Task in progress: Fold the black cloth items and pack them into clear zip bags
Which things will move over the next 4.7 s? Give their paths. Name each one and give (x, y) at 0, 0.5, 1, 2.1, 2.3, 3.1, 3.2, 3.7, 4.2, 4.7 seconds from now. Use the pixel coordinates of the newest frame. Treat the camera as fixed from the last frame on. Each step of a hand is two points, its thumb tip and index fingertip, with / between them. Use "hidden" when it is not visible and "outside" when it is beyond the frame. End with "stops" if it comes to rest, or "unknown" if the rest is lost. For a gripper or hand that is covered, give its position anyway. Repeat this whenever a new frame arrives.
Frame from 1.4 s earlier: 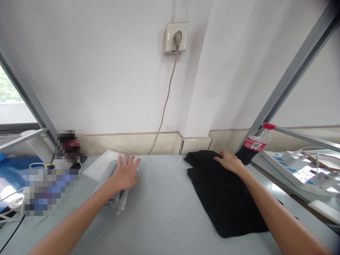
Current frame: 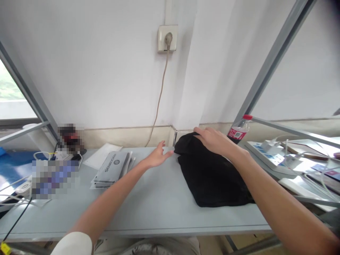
black cloth balaclava: (212, 172) (196, 155) (154, 182) (155, 141) (154, 132) (162, 199) (160, 190) (159, 179) (160, 179) (162, 177)
left hand: (175, 152)/(167, 142) (169, 127)/(167, 132) (144, 142)/(145, 141) (132, 130)/(138, 126) (126, 133)/(135, 124) (151, 155)/(149, 153) (149, 149)/(148, 148) (146, 176)/(147, 171) (155, 212)/(156, 189) (146, 171)/(151, 169)
right hand: (195, 136)/(197, 138) (198, 123)/(203, 127) (166, 142)/(170, 138) (182, 129)/(176, 127) (185, 125)/(175, 122) (170, 156)/(171, 155) (169, 149)/(170, 149) (176, 174)/(177, 179) (174, 184)/(169, 178) (173, 168)/(177, 173)

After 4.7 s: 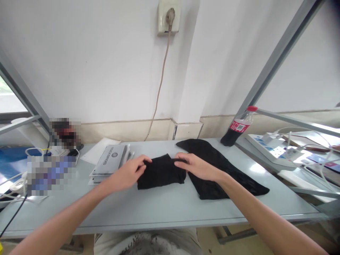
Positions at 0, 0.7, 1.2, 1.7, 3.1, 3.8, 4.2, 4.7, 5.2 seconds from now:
black cloth balaclava: (161, 172) (159, 167) (158, 169) (162, 175) (163, 169) (157, 171) (155, 169) (145, 170) (136, 170)
frosted Rockbros zip bag: (98, 150) (98, 150) (98, 150) (98, 150) (98, 150) (98, 150) (98, 150) (100, 149) (97, 134)
stack of packed zip bags: (110, 162) (110, 162) (110, 162) (110, 162) (109, 160) (122, 163) (123, 152) (111, 154) (111, 154)
left hand: (145, 167)/(150, 164) (151, 166)/(149, 151) (154, 164)/(145, 161) (154, 167)/(150, 165) (125, 151)/(123, 144) (134, 187)/(132, 160) (138, 172)/(135, 153) (104, 155)/(103, 157) (96, 138)/(97, 139)
right hand: (173, 163)/(177, 168) (160, 163)/(156, 155) (156, 165)/(156, 156) (159, 172)/(158, 163) (157, 157)/(156, 157) (154, 161)/(151, 156) (151, 159)/(149, 154) (142, 161)/(141, 156) (134, 162)/(132, 156)

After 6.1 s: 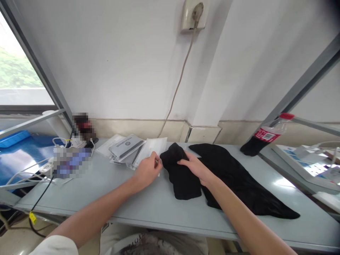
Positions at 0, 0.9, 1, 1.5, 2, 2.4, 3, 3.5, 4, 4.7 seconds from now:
black cloth balaclava: (181, 172) (179, 181) (179, 181) (177, 175) (184, 189) (179, 188) (174, 180) (172, 161) (166, 147) (180, 147)
frosted Rockbros zip bag: (151, 151) (158, 154) (160, 154) (163, 148) (161, 161) (162, 161) (160, 157) (151, 147) (148, 146) (159, 154)
left hand: (158, 162)/(158, 163) (163, 167)/(165, 170) (165, 169)/(167, 172) (160, 156)/(159, 144) (161, 159)/(156, 145) (160, 155)/(154, 139) (160, 156)/(156, 148) (152, 147)/(147, 142) (149, 146)/(143, 142) (161, 157)/(157, 150)
right hand: (176, 162)/(173, 153) (168, 159)/(169, 162) (169, 158)/(170, 160) (170, 158)/(168, 156) (166, 166)/(163, 163) (168, 165)/(165, 155) (167, 162)/(164, 154) (171, 163)/(169, 158) (178, 150)/(172, 157) (180, 152)/(180, 145)

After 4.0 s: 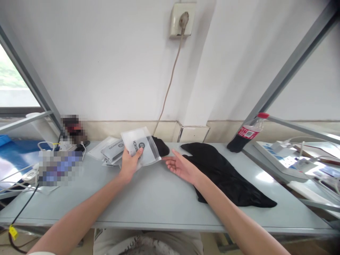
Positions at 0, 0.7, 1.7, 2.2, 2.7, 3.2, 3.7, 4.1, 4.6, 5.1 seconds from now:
black cloth balaclava: (159, 147) (173, 147) (173, 155) (172, 160) (171, 162) (170, 165) (167, 168) (163, 168) (163, 159) (161, 160)
frosted Rockbros zip bag: (141, 147) (152, 155) (155, 160) (154, 163) (158, 167) (158, 169) (159, 169) (159, 168) (156, 164) (153, 162)
left hand: (142, 147)/(136, 143) (154, 157)/(150, 151) (157, 161)/(154, 153) (150, 153)/(154, 157) (148, 152)/(155, 157) (152, 153)/(157, 158) (158, 162)/(158, 160) (159, 166)/(156, 158) (157, 164)/(154, 154) (152, 153)/(150, 149)
right hand: (170, 150)/(165, 157) (172, 151)/(172, 145) (167, 157)/(167, 148) (166, 162)/(164, 157) (166, 158)/(167, 157) (164, 162)/(164, 160) (161, 156)/(161, 159) (157, 158)/(157, 159) (158, 157)/(156, 154) (160, 155)/(158, 155)

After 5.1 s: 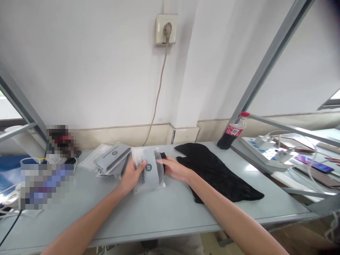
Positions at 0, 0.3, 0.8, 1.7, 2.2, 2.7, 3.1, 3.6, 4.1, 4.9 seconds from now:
black cloth balaclava: (157, 166) (156, 163) (152, 156) (150, 170) (147, 168) (150, 169) (149, 162) (150, 168) (149, 166) (146, 165)
frosted Rockbros zip bag: (148, 169) (149, 167) (142, 162) (148, 171) (148, 168) (151, 169) (149, 161) (151, 167) (149, 166) (147, 164)
left hand: (146, 160)/(145, 155) (149, 163)/(144, 155) (144, 157)/(137, 152) (148, 160)/(147, 158) (145, 158)/(141, 155) (143, 158)/(143, 155) (144, 157)/(139, 151) (150, 163)/(146, 156) (149, 163)/(144, 154) (144, 158)/(138, 152)
right hand: (155, 161)/(153, 161) (155, 158)/(154, 156) (156, 156)/(163, 154) (155, 172)/(149, 158) (154, 171)/(149, 149) (153, 175)/(147, 153) (154, 165)/(152, 150) (153, 171)/(148, 155) (153, 174)/(148, 151) (152, 166)/(149, 161)

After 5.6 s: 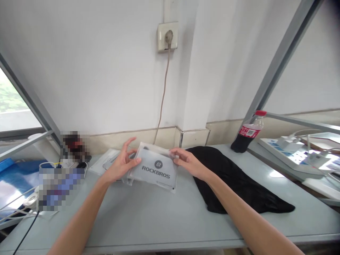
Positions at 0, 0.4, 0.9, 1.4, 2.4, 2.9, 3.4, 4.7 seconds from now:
black cloth balaclava: (156, 169) (157, 189) (163, 185) (161, 185) (160, 216) (165, 191) (151, 157) hidden
frosted Rockbros zip bag: (156, 168) (157, 188) (163, 183) (161, 184) (159, 215) (164, 190) (151, 156) (152, 174)
stack of packed zip bags: (118, 166) (118, 166) (118, 166) (118, 166) (118, 166) (118, 166) (118, 166) (153, 176)
left hand: (141, 158)/(137, 140) (147, 180)/(132, 178) (145, 174)/(143, 176) (144, 168)/(146, 160) (161, 172)/(159, 174) (151, 176)/(148, 180) (146, 157)/(148, 156) (152, 167)/(146, 161)
right hand: (172, 158)/(168, 156) (169, 170)/(167, 171) (167, 165)/(176, 166) (167, 164)/(170, 166) (156, 180)/(163, 176) (170, 157)/(173, 163) (173, 154)/(174, 157) (155, 163)/(160, 151)

